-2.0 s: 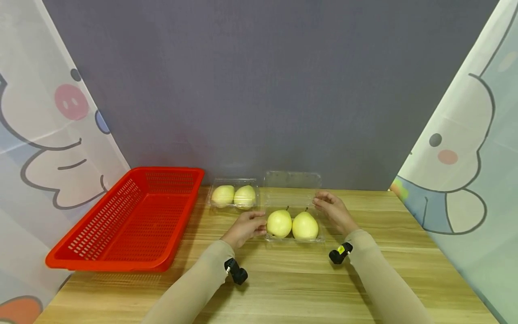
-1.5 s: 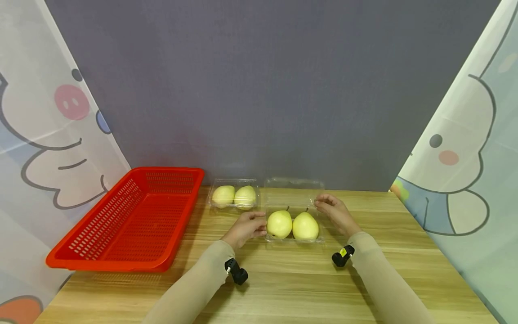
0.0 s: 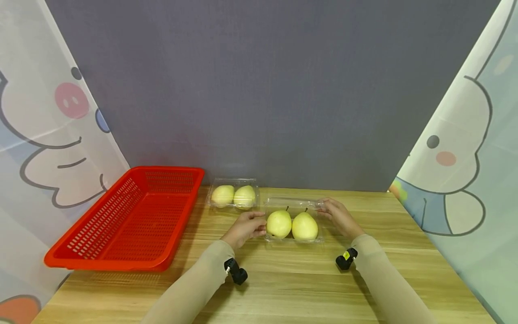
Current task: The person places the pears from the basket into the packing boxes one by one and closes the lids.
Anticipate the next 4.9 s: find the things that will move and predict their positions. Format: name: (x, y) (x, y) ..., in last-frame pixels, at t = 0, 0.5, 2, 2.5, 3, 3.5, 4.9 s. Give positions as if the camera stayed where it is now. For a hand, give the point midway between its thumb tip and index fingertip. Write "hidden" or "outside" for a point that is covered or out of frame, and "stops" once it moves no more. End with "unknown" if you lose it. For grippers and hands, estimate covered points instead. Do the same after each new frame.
right hand: (322, 206) (321, 207) (319, 208) (319, 209) (319, 210) (326, 218) (323, 244)

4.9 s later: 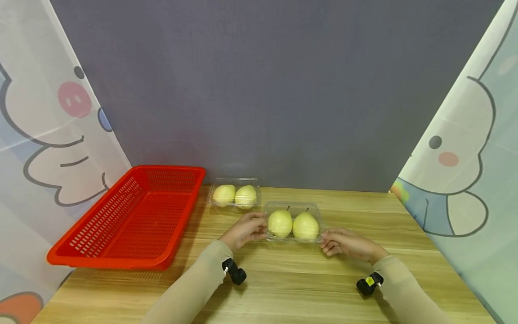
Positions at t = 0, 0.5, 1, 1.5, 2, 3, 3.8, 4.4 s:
left hand: (266, 223) (265, 224) (265, 231) (267, 234) stops

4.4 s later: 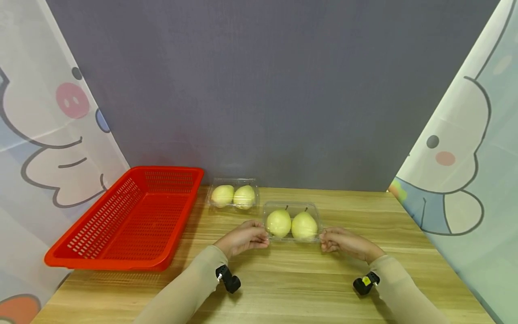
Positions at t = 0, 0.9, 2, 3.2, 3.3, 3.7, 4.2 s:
left hand: (266, 235) (266, 236) (269, 225) (278, 228) stops
right hand: (323, 244) (323, 245) (323, 245) (324, 240) (324, 235) (324, 226) (315, 227)

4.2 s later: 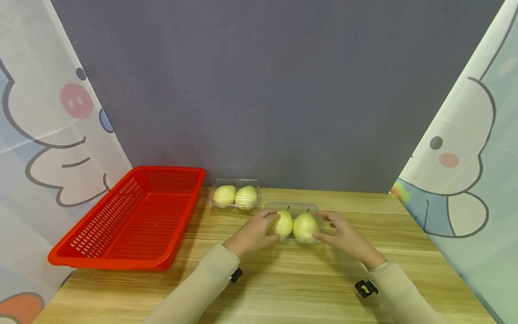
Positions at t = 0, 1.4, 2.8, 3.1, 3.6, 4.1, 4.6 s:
clear plastic clamshell box with two pears: (294, 223) (292, 221) (289, 211) (289, 209) (289, 205) (288, 201) (287, 198)
right hand: (317, 228) (310, 231) (307, 218) (306, 216) (306, 211) (305, 207) (304, 203)

